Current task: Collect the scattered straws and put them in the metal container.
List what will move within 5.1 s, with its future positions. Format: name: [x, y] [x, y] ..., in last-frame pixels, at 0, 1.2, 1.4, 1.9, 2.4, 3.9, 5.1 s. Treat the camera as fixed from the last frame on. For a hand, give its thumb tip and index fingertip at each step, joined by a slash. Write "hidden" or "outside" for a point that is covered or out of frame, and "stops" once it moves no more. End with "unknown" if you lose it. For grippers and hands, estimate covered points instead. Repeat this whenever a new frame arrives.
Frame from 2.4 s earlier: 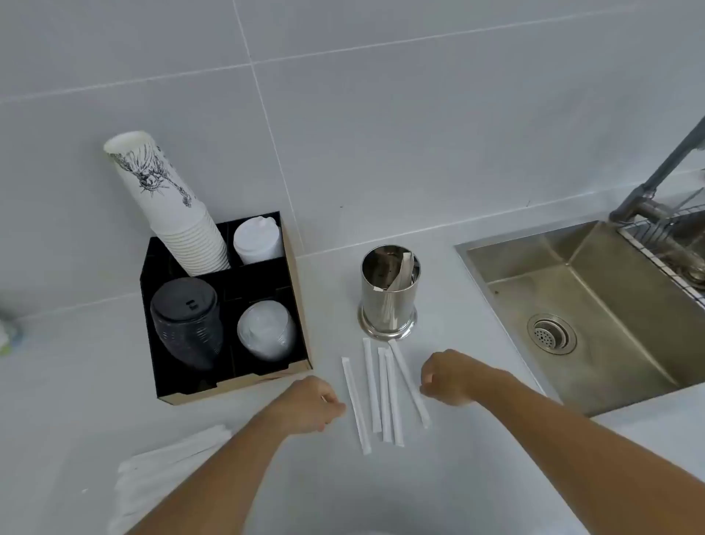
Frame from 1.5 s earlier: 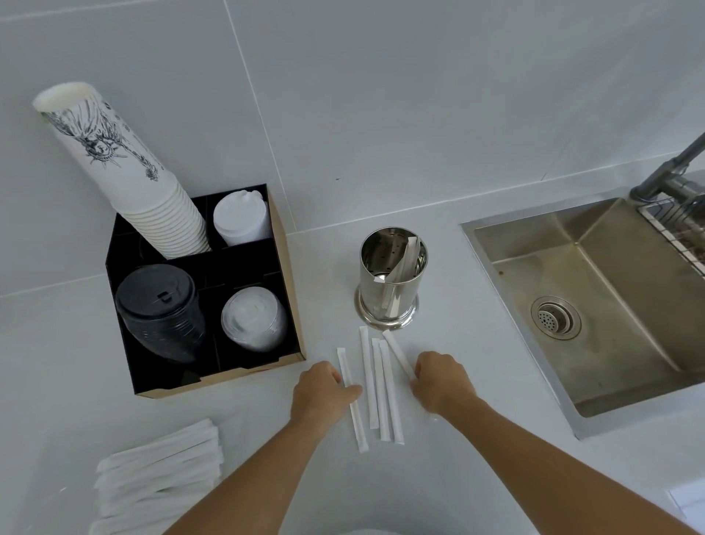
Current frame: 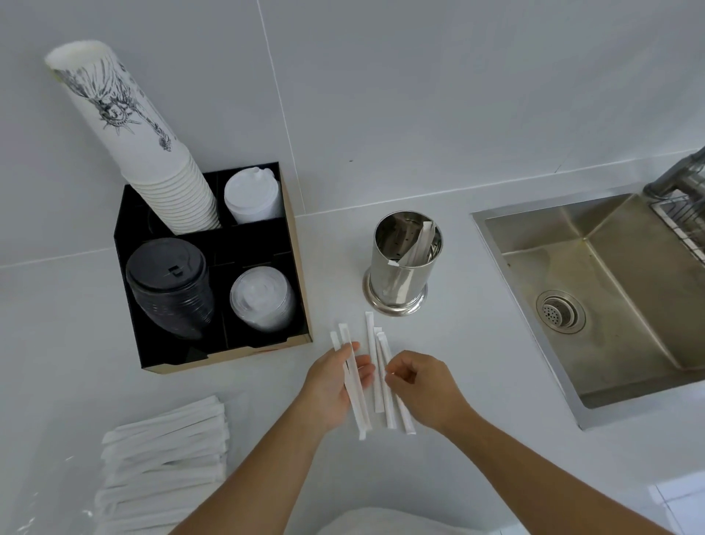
white paper-wrapped straw: [349, 386] [342, 390] [341, 390] [333, 394] [331, 394] [332, 392] hidden
white paper-wrapped straw: [373, 362] [373, 362] [373, 362] [373, 362] [373, 362] [353, 352] hidden
white paper-wrapped straw: [384, 378] [384, 378] [384, 378] [384, 378] [380, 372] [343, 387] hidden
white paper-wrapped straw: [397, 383] [373, 379] [351, 388] [341, 392] [340, 392] [339, 388] hidden
white paper-wrapped straw: [356, 376] [349, 381] [351, 381] [343, 385] [343, 386] [344, 383] hidden
left hand: [353, 345]/[364, 350] [337, 340]/[357, 355] [327, 337]/[358, 354] [324, 344]/[350, 357] [322, 343]/[347, 359] [306, 337]/[347, 348] [373, 239]/[381, 273]
right hand: [389, 378]/[387, 380] [373, 384]/[375, 390] [362, 384]/[353, 385] [388, 385]/[391, 383] [382, 384]/[387, 393] [362, 375]/[361, 377] [398, 334]/[385, 323]

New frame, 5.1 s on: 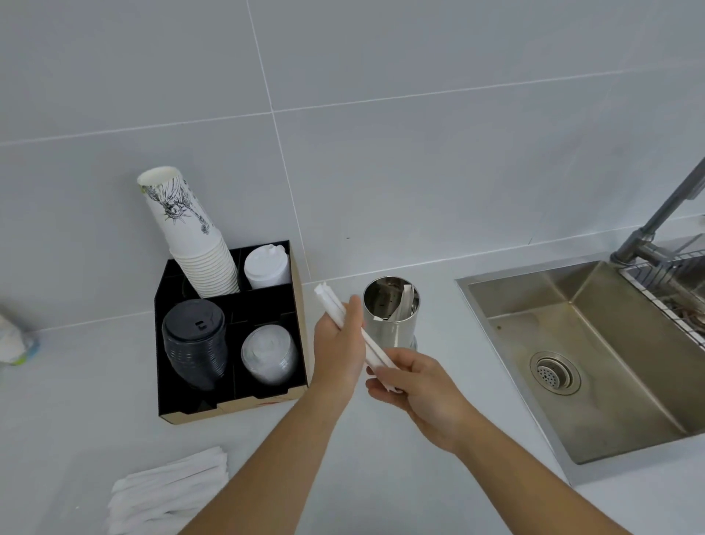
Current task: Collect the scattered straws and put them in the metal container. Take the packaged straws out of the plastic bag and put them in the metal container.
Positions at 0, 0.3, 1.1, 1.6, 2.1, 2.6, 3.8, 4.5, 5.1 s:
bundle of white wrapped straws: [165, 500] [165, 500] [165, 500] [165, 500] [165, 500] [165, 500] [165, 500] outside outside
clear plastic bag: [138, 500] [138, 500] [138, 500] [138, 500] [138, 500] [138, 500] outside outside outside
left hand: [354, 295]/[360, 322] [382, 254]/[372, 280] [385, 273]/[387, 274] [383, 304]/[387, 305] [319, 307]/[324, 310] [162, 424]/[182, 421] [33, 534]/outside [68, 533]/outside [224, 510]/outside
right hand: [375, 373]/[366, 364] [385, 322]/[381, 318] [387, 306]/[390, 306] [392, 309]/[387, 314] [406, 292]/[398, 290] [356, 335]/[343, 342] [204, 529]/outside [258, 495]/[255, 514] [410, 485]/[407, 501]

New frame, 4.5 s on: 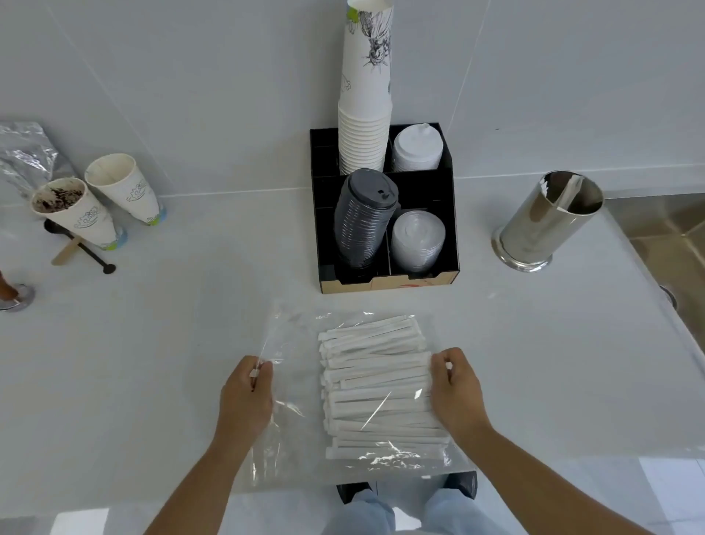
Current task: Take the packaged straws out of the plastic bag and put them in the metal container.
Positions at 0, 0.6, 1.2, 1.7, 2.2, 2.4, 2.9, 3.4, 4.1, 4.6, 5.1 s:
bundle of white wrapped straws: [379, 389] [503, 393] [585, 362] [575, 364] [597, 361] stops
clear plastic bag: [350, 395] [507, 397] [612, 363] [595, 364] [594, 360] [592, 359] [582, 352] [583, 352] [585, 349] [587, 353] [589, 354]
left hand: [267, 363]/[268, 382] [403, 363]/[408, 382] [498, 344]/[502, 354] [496, 374]/[488, 369] [484, 348]/[484, 343] [486, 332]/[480, 323] [481, 310]/[484, 298] [482, 296]/[480, 292] [483, 303]/[487, 303] [480, 305]/[483, 309] [491, 319]/[500, 311]
right hand: [436, 354]/[433, 369] [586, 361]/[581, 374] [662, 324]/[662, 336] [646, 357]/[644, 330] [547, 349]/[543, 332] [511, 346]/[508, 333] [499, 349]/[497, 331] [490, 355]/[496, 326] [490, 356]/[496, 325] [496, 357]/[499, 332] [512, 382]/[509, 358]

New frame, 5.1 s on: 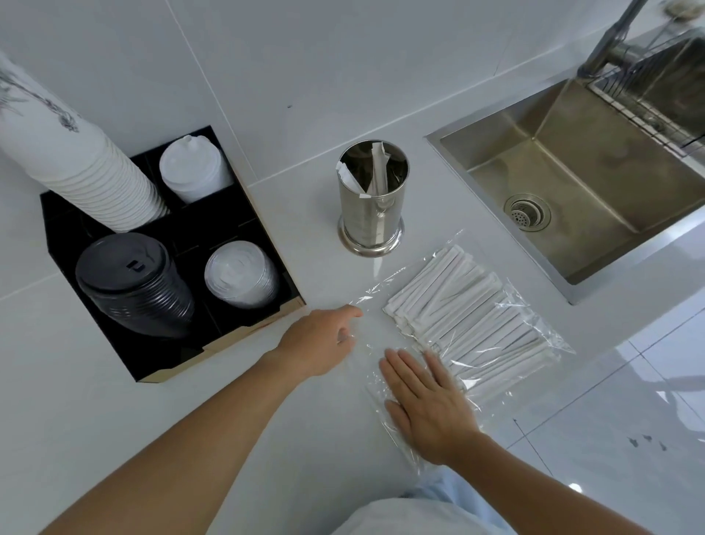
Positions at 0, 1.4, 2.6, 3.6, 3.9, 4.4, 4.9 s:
clear plastic bag: [446, 342] [451, 343] [444, 350] [443, 346] [444, 349] [445, 354] [433, 317]
left hand: [351, 335]/[362, 318] [392, 372]/[394, 347] [347, 390]/[340, 397] [396, 455]/[372, 439] [404, 454]/[397, 437] [455, 426]/[465, 441] [407, 382]/[418, 388]
right hand: [390, 396]/[387, 362] [405, 407]/[409, 368] [421, 405]/[404, 372] [443, 297]/[419, 283] [419, 272]/[397, 261] [418, 268]/[423, 275] [460, 242]/[460, 245]

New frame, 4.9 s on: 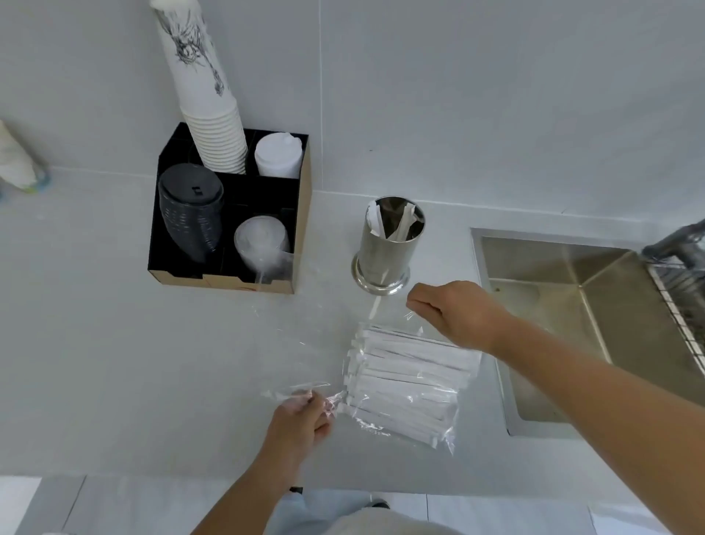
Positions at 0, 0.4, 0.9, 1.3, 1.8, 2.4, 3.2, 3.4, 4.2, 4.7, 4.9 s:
bundle of white wrapped straws: [408, 383] [411, 347] [438, 280] [449, 251] [480, 231] [517, 193] [614, 259] [672, 260] [686, 237] [569, 256] [546, 255]
clear plastic bag: [369, 353] [360, 301] [389, 190] [427, 138] [484, 96] [523, 68] [601, 147] [675, 130] [662, 91] [553, 136] [535, 136]
left hand: [323, 397]/[327, 407] [323, 348]/[328, 353] [316, 257]/[323, 261] [332, 192]/[384, 196] [415, 167]/[448, 167] [430, 120]/[484, 118] [415, 202]/[440, 205] [404, 207]/[418, 210] [438, 202]/[471, 220] [461, 201]/[499, 208] [457, 203]/[480, 212]
right hand: [412, 299]/[420, 308] [428, 247]/[438, 262] [467, 85]/[473, 119] outside outside outside outside outside outside outside outside/[657, 38]

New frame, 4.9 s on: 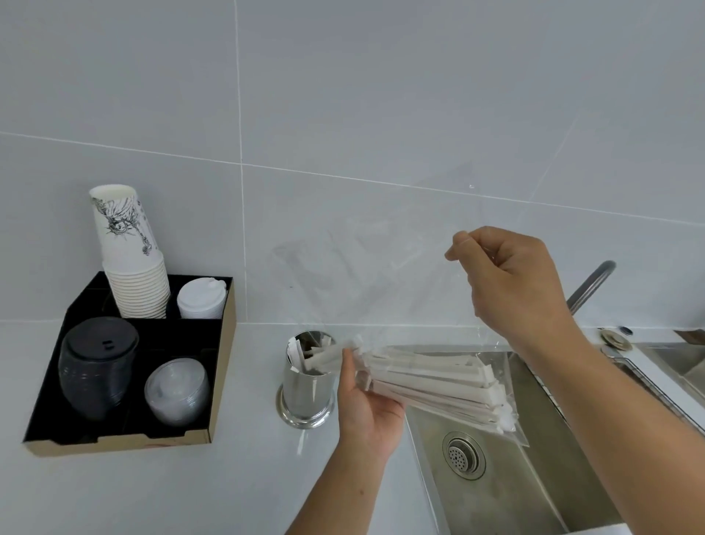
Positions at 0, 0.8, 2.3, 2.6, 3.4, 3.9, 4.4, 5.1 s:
bundle of white wrapped straws: [430, 385] [366, 353] [319, 342] [317, 342] [325, 342] stops
clear plastic bag: [402, 298] [350, 272] [321, 252] [329, 246] [481, 211] [544, 271] [502, 348] [295, 423]
left hand: [359, 343]/[382, 344] [336, 341]/[357, 337] [330, 336]/[350, 334] [335, 338]/[351, 339] [397, 324]/[403, 332] [405, 327]/[401, 335] [338, 348]/[341, 351] [92, 404]/[119, 424]
right hand: [461, 230]/[445, 258] [374, 200]/[375, 226] [341, 209]/[330, 211] [351, 197]/[343, 207] [586, 128]/[568, 152] [693, 199]/[675, 222] [627, 292]/[617, 297] [456, 368]/[449, 337]

